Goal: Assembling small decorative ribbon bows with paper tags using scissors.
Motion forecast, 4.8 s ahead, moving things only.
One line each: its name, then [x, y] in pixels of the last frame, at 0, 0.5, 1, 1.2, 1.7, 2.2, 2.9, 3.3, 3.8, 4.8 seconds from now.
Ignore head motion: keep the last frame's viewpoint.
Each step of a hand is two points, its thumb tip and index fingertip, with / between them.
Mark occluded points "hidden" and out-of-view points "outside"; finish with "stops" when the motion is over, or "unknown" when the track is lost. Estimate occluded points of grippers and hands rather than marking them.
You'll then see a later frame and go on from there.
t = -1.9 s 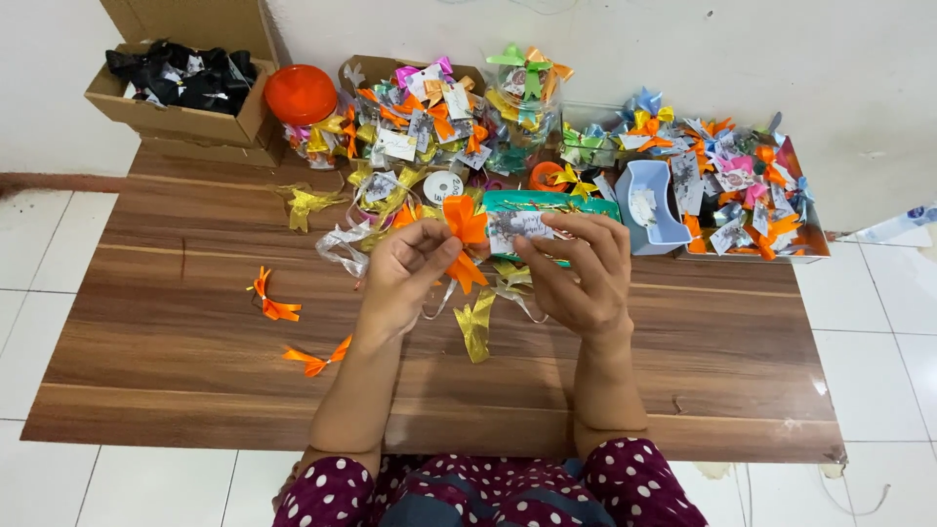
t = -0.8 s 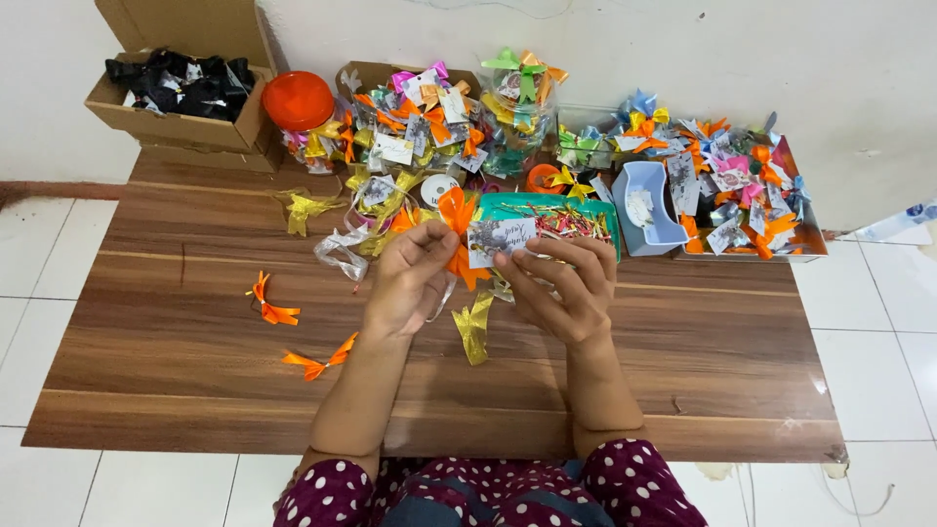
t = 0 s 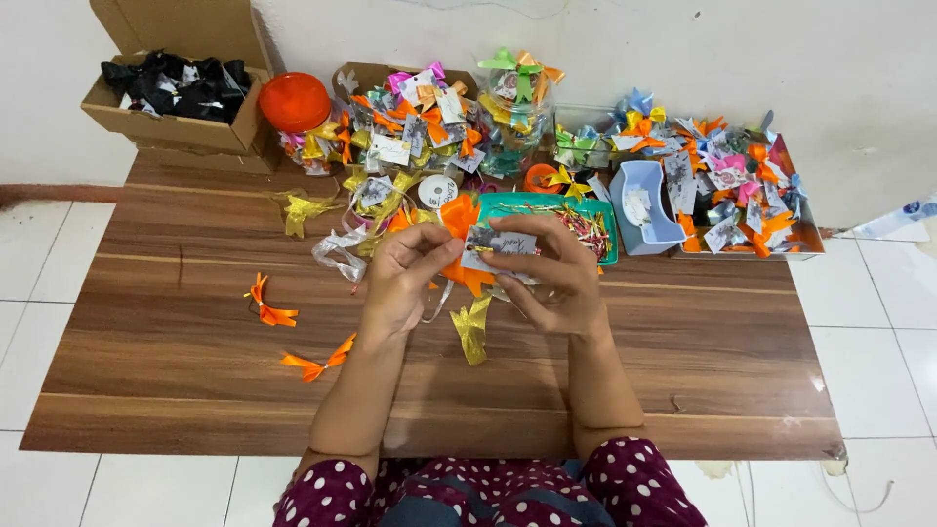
orange ribbon bow: [461, 242] [469, 245] [468, 246] [482, 260] [495, 281] [495, 267] [489, 291] [485, 267] [497, 254] [497, 250]
grey printed paper tag: [501, 249] [504, 252] [497, 253] [508, 272] [523, 297] [519, 291] [513, 301] [510, 290] [512, 282] [509, 278]
left hand: [460, 242]/[454, 241] [473, 252]/[465, 251] [475, 254]/[465, 250] [478, 267]/[478, 270] [490, 286]/[490, 294] [490, 274]/[489, 279] [494, 278]/[498, 278] [499, 275]/[499, 263] [492, 265]/[494, 255] [492, 259]/[494, 255]
right hand: [498, 275]/[485, 261] [498, 267]/[489, 254] [490, 270]/[492, 241] [528, 236]/[508, 229] [532, 251]/[525, 271] [513, 269]/[512, 235] [488, 271]/[496, 272] [497, 252]/[501, 255] [507, 251]/[504, 236] [511, 245]/[504, 226]

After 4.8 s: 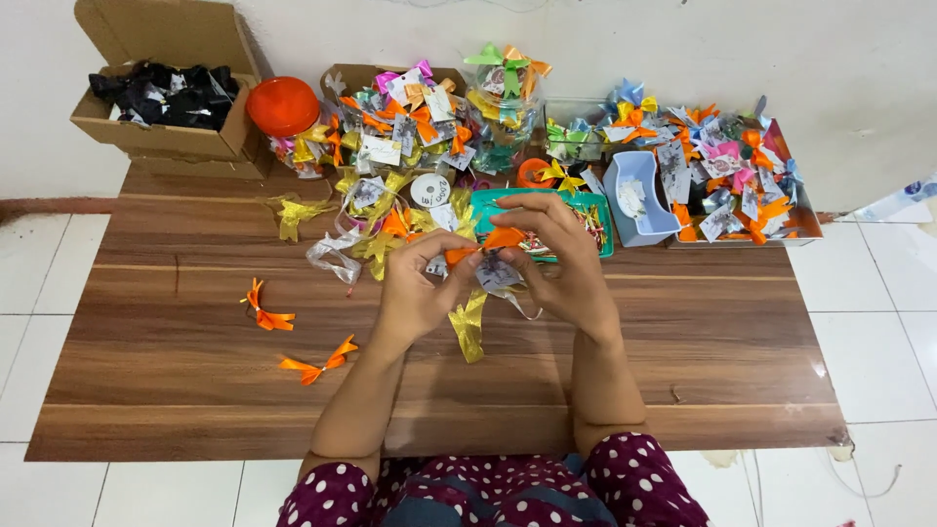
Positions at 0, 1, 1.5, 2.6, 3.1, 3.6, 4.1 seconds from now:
orange ribbon bow: [485, 246] [457, 255] [463, 255] [482, 248] [475, 246] [467, 231] [472, 243]
grey printed paper tag: [498, 274] [486, 275] hidden [495, 273] [486, 271] [479, 250] [488, 260]
left hand: [481, 255]/[483, 251] [470, 258]/[475, 251] [477, 255]/[474, 252] [479, 259]/[479, 252] [471, 250]/[473, 249] [468, 240]/[464, 239] [471, 252]/[467, 252]
right hand: [498, 240]/[489, 222] [479, 251]/[471, 249] [488, 242]/[473, 246] [502, 246]/[499, 217] [485, 250]/[497, 190] [482, 258]/[510, 166] [486, 255]/[500, 174]

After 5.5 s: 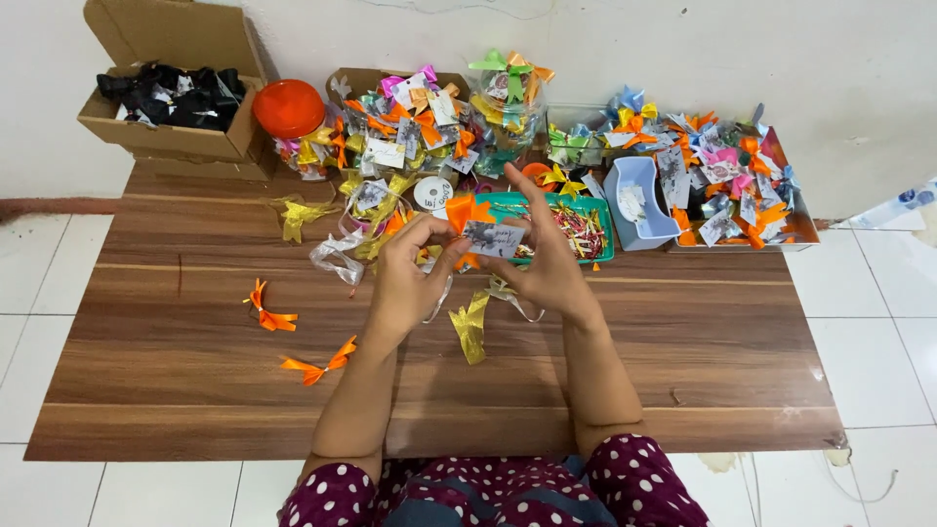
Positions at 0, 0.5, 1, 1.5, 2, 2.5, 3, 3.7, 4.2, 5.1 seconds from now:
orange ribbon bow: [467, 224] [471, 232] [486, 231] [497, 242] [485, 250] [472, 252] [485, 238] [492, 219] [484, 218] [499, 245]
grey printed paper tag: [495, 240] [494, 248] [498, 252] [502, 268] [497, 267] [491, 267] [486, 266] [480, 242] [477, 246] [492, 277]
left hand: [469, 239]/[461, 243] [470, 244]/[462, 248] [479, 248]/[475, 246] [488, 256]/[487, 251] [480, 256]/[480, 255] [475, 252]/[475, 252] [486, 255]/[467, 221] [466, 232]/[466, 231] [463, 234]/[464, 213] [477, 239]/[480, 242]
right hand: [475, 260]/[505, 156] [488, 277]/[503, 177] [500, 243]/[519, 174] [499, 249]/[524, 171] [495, 235]/[496, 247] [493, 226]/[491, 245] [500, 235]/[502, 219] [507, 229]/[538, 174] [502, 235]/[536, 168] [496, 256]/[519, 179]

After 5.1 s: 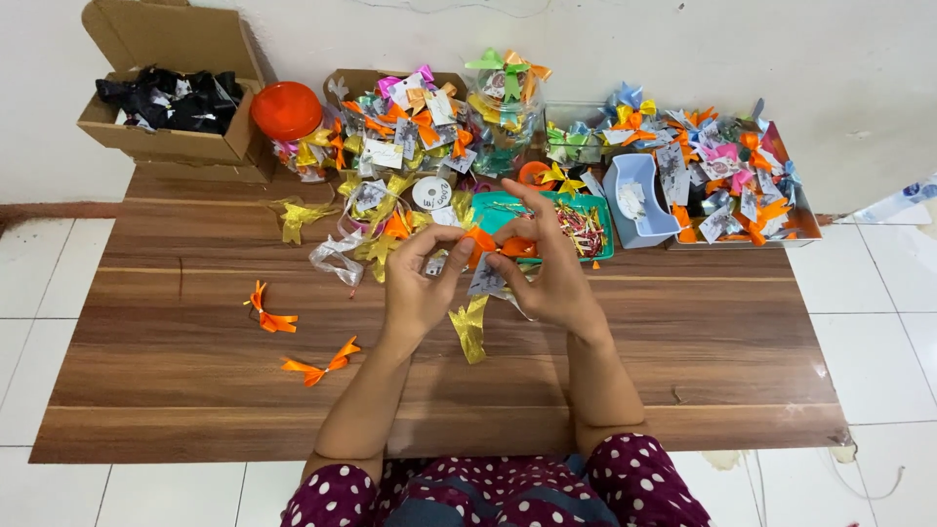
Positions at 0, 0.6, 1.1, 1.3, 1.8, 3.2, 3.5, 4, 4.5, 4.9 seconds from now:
orange ribbon bow: [495, 244] [495, 240] [484, 236] [486, 238] [468, 231] [480, 237] [486, 232] [483, 237] [472, 240] [479, 245]
grey printed paper tag: [489, 277] [480, 267] [473, 265] [474, 263] [470, 266] [489, 259] [496, 258] [481, 262] [467, 267] [475, 267]
left hand: [473, 239]/[476, 242] [483, 248]/[470, 237] [474, 240]/[462, 235] [478, 243]/[465, 234] [462, 234]/[455, 226] [476, 247]/[472, 238] [476, 238]/[477, 219] [479, 244]/[472, 234] [462, 235]/[456, 230] [471, 238]/[469, 237]
right hand: [493, 256]/[514, 179] [497, 250]/[523, 176] [490, 250]/[509, 177] [495, 249]/[503, 191] [494, 244]/[491, 233] [502, 237]/[509, 238] [506, 231]/[492, 211] [493, 234]/[495, 236] [495, 237]/[495, 235] [485, 253]/[481, 227]

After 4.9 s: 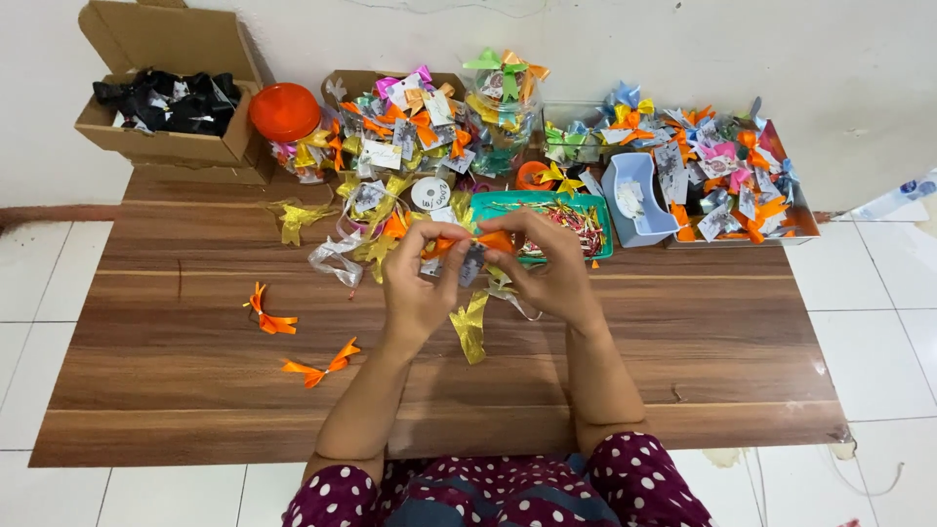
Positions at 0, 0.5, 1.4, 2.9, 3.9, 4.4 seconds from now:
orange ribbon bow: [476, 243] [480, 243] [482, 241] [365, 123] stops
grey printed paper tag: [471, 265] [474, 266] [482, 266] [384, 118] stops
cream paper tag with yellow mark: hidden hidden hidden hidden [669, 175] [557, 161]
grey-green and white paper tag: hidden hidden hidden hidden [642, 182] [526, 182]
left hand: [468, 237]/[466, 236] [475, 241]/[473, 238] [486, 248]/[489, 235] [374, 137]/[362, 125] [432, 208]/[435, 200] [511, 223]/[498, 201]
right hand: [482, 252]/[478, 225] [485, 244]/[481, 234] [484, 244]/[487, 245] [684, 187]/[685, 183] [665, 186]/[686, 173] [562, 178]/[581, 145]

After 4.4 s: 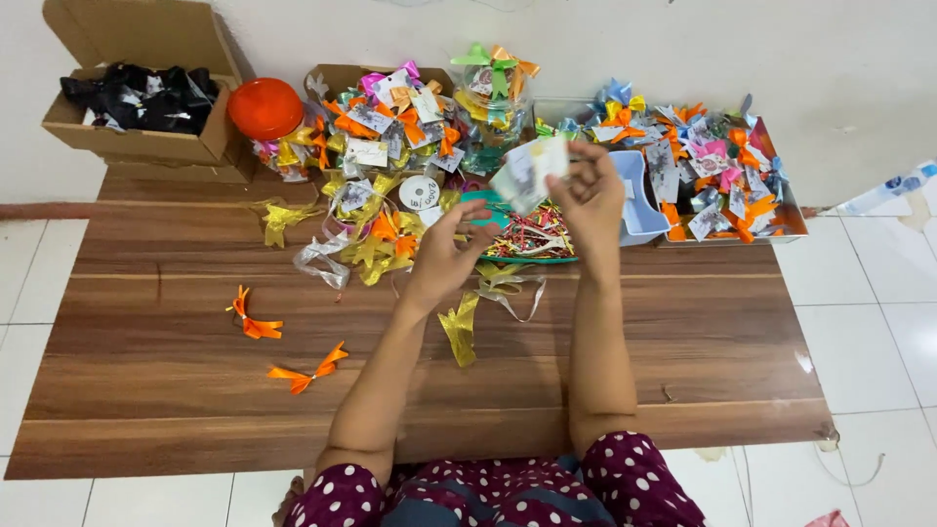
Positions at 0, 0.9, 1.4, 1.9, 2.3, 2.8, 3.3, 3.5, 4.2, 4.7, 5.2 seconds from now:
cream paper tag with yellow mark: [545, 161] [502, 199] [615, 157] [617, 177] [618, 196] [618, 196] [618, 196] [618, 196] [618, 196] hidden hidden
white paper tag with script lettering: hidden [475, 207] [476, 208] [484, 206] [517, 186] [496, 205] [483, 204] [478, 202] [519, 178] [621, 192] hidden
grey-green and white paper tag: [514, 181] [453, 224] [448, 226] [453, 220] [470, 213] [458, 214] [455, 212] [449, 212] [510, 182] hidden hidden
left hand: [500, 224]/[486, 200] [490, 226]/[479, 221] [485, 219]/[475, 214] [485, 213]/[477, 212] [476, 217]/[475, 228] [484, 218]/[477, 212] [485, 219]/[476, 209] [474, 219]/[466, 211] [485, 218]/[467, 196] [461, 211]/[456, 195] [457, 210]/[455, 196]
right hand: [550, 177]/[569, 144] [506, 215]/[523, 195] [625, 167]/[635, 152] [544, 179]/[552, 154] [512, 207]/[516, 194] [508, 216]/[505, 211] [503, 216]/[498, 197] [499, 213]/[495, 188] [534, 196]/[538, 175] [638, 197]/[640, 185] [614, 188]/[614, 177]

